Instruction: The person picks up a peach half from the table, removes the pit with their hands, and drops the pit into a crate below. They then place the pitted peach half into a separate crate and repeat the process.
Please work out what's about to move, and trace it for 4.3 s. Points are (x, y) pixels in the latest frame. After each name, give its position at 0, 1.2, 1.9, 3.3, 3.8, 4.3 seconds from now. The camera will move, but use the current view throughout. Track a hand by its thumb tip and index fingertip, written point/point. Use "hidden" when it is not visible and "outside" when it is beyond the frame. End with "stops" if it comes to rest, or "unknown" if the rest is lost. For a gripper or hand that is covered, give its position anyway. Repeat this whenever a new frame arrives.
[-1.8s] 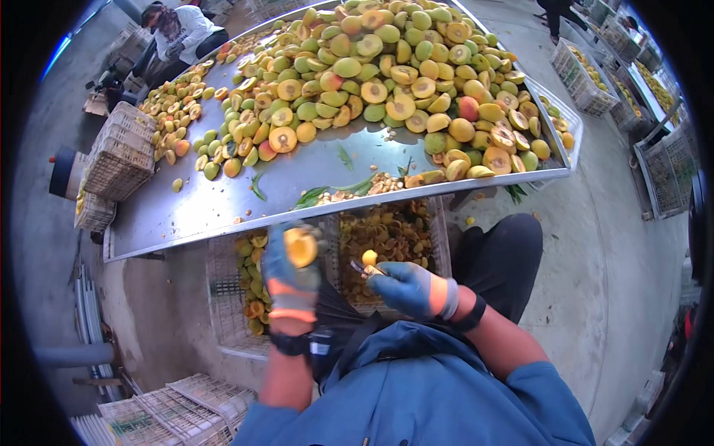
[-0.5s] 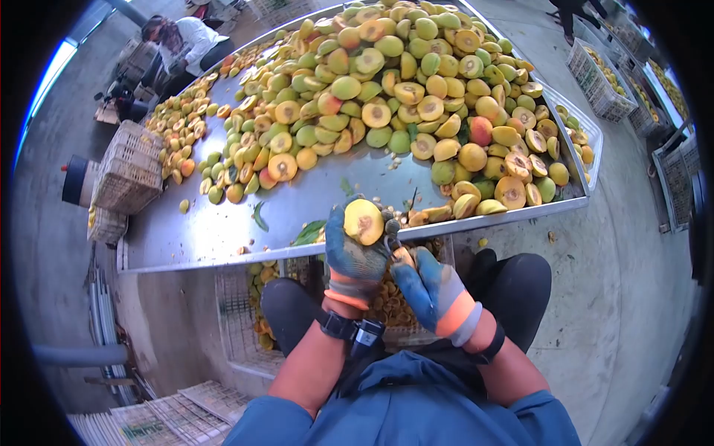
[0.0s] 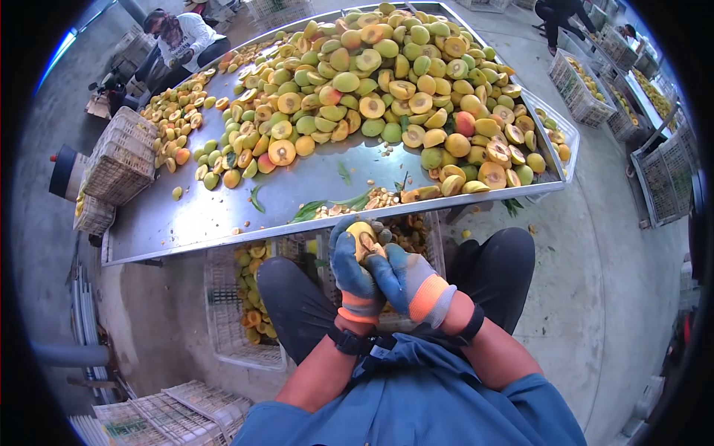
pitting knife: (373, 250) (383, 257) (381, 265) (381, 292) (362, 300) (454, 202)
yellow-green peach half: (361, 240) (372, 248) (369, 256) (378, 276) (301, 269) hidden
left hand: (342, 236)/(357, 217) (350, 242)/(366, 227) (345, 249)/(365, 237) (360, 255)/(385, 265) (305, 262)/(297, 254) (307, 203)/(302, 194)
right hand: (377, 264)/(381, 260) (384, 275)/(386, 269) (377, 294)/(375, 274) (378, 293)/(389, 313) (366, 308)/(375, 314) (448, 220)/(445, 208)

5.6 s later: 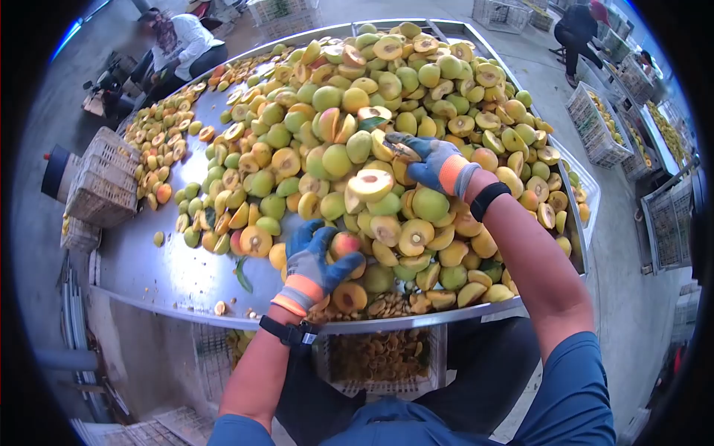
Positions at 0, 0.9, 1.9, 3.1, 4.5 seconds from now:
pitting knife: (402, 149) (343, 401) (478, 364) (422, 380) (372, 420)
yellow-orange peach half: (349, 297) (319, 370) hidden (390, 399) (362, 417)
left hand: (352, 258)/(333, 232) (313, 379)/(321, 355) (401, 340)/(398, 329) (397, 419)/(382, 390) (345, 412)/(359, 402)
right hand: (412, 167)/(391, 140) (348, 413)/(346, 401) (476, 371)/(458, 367) (406, 396)/(406, 383) (375, 434)/(371, 428)

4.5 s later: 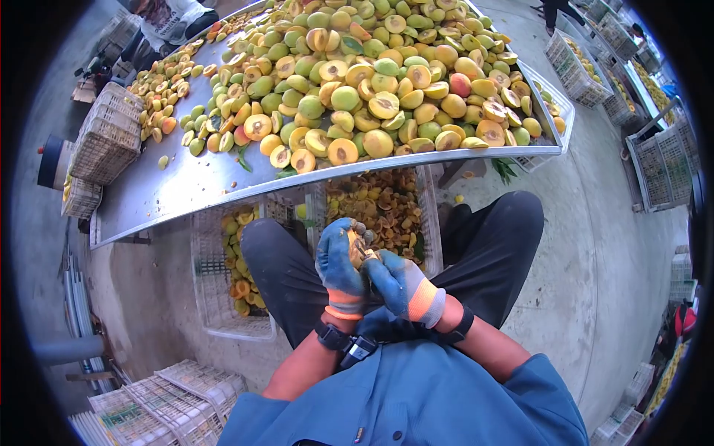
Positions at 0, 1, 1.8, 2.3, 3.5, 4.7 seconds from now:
pitting knife: (367, 255) (369, 254) (366, 263) (377, 255) (375, 218) (357, 238)
yellow-orange peach half: (356, 245) (359, 240) (368, 246) (213, 242) hidden hidden
orange peach half: (343, 152) (343, 152) (343, 152) (343, 152) (308, 169) (352, 221)
left hand: (337, 232)/(351, 224) (335, 226)/(355, 224) (351, 221)/(377, 231) (217, 229)/(209, 224) (300, 163)/(298, 150) (324, 202)/(350, 202)
right hand: (373, 273)/(367, 270) (367, 261)/(373, 277) (372, 260)/(373, 284) (372, 258)/(381, 262) (376, 232)/(377, 236) (362, 254)/(361, 263)

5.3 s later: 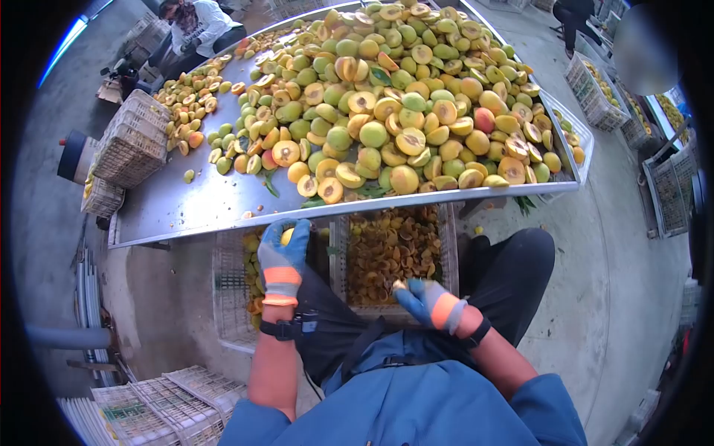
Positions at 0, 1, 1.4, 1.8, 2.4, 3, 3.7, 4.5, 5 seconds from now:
pitting knife: (399, 285) (400, 266) (373, 244) (391, 251) (376, 256) (382, 258) (379, 277) (385, 287) (367, 226)
yellow-orange peach half: (330, 190) (328, 187) (364, 226) (360, 231) (362, 246) (369, 247) (377, 262) hidden hidden
left hand: (301, 224)/(297, 224) (337, 191)/(321, 182) (347, 224)/(357, 216) (383, 241)/(346, 207) (357, 246)/(353, 224) (345, 241)/(367, 231) (344, 237)/(379, 245) (277, 194)/(266, 186) (304, 182)/(306, 174)
right hand: (395, 295)/(402, 301) (399, 275)/(401, 275) (368, 255)/(371, 251) (388, 268)/(386, 263) (374, 271)/(379, 269) (382, 291)/(375, 265) (381, 279)/(381, 301) (382, 291)/(396, 290) (353, 243)/(359, 219)

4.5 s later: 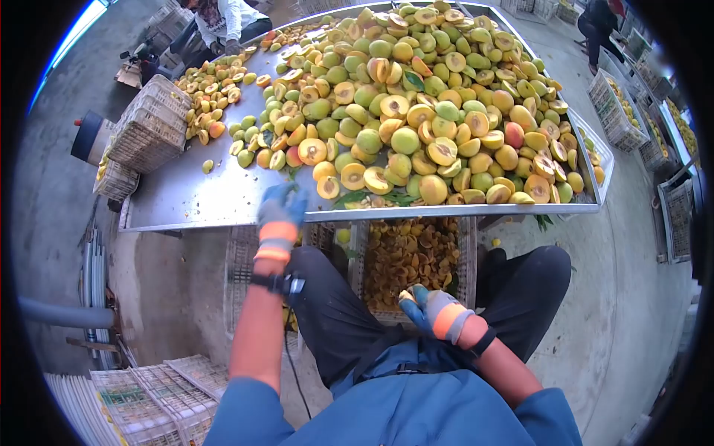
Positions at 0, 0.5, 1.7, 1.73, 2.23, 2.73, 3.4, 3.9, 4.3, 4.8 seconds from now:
pitting knife: (406, 297) (400, 238) (402, 273) (401, 274) (398, 285) (402, 288) (408, 303) (410, 287) (416, 286) (406, 243)
small yellow peach half: (328, 187) (342, 193) (384, 269) (385, 270) (387, 276) (394, 276) (401, 281) hidden hidden hidden
yellow-green peach half: (377, 180) (377, 180) (377, 180) (377, 180) (377, 180) (377, 180) (377, 180) (377, 180) (376, 177) (359, 211)
left hand: (303, 194)/(292, 185) (335, 185)/(336, 177) (359, 242)/(391, 247) (360, 242)/(392, 248) (355, 252)/(385, 259) (367, 254)/(392, 264) (387, 250)/(407, 277) (280, 250)/(273, 250) (382, 177)/(359, 170) (355, 214)/(365, 198)
right hand: (404, 300)/(416, 300) (386, 255)/(392, 230) (402, 290)/(399, 282) (402, 290)/(399, 284) (403, 300)/(396, 300) (404, 304)/(404, 305) (413, 290)/(409, 320) (409, 292)/(423, 292) (414, 292)/(428, 292) (407, 259)/(410, 268)

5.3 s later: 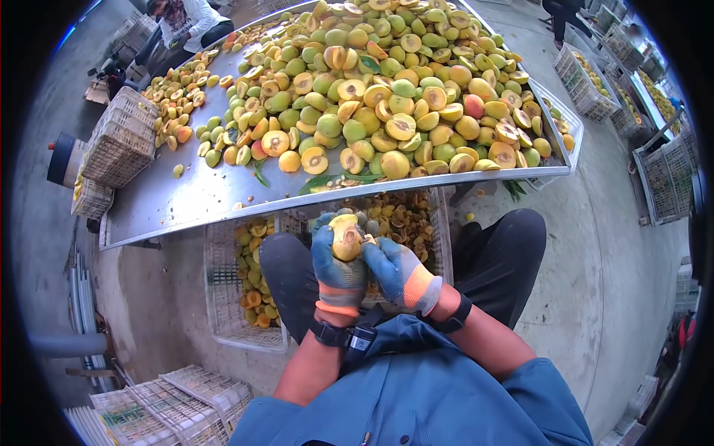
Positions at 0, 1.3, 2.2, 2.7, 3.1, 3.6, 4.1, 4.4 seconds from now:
pitting knife: (367, 240) (367, 272) (367, 287) (378, 265) (374, 227) (340, 220) (349, 240) (355, 252)
yellow-green peach half: (346, 236) (365, 260) (355, 261) hidden hidden hidden hidden hidden
yellow peach half: (315, 161) (315, 161) (315, 161) (315, 161) (322, 164) (329, 223) (340, 233) (349, 243)
left hand: (330, 231)/(349, 216) (344, 242)/(363, 246) (336, 245)/(353, 242) (290, 168)/(272, 158) (322, 155)/(308, 153) (302, 211)/(319, 200) (335, 228)/(336, 222) (362, 249)/(347, 224)
right hand: (365, 250)/(363, 255) (367, 274)/(373, 301) (369, 280)/(376, 306) (375, 271)/(390, 270) (375, 243)/(382, 239) (340, 230)/(350, 221) (350, 253)/(353, 251) (356, 261)/(363, 262)

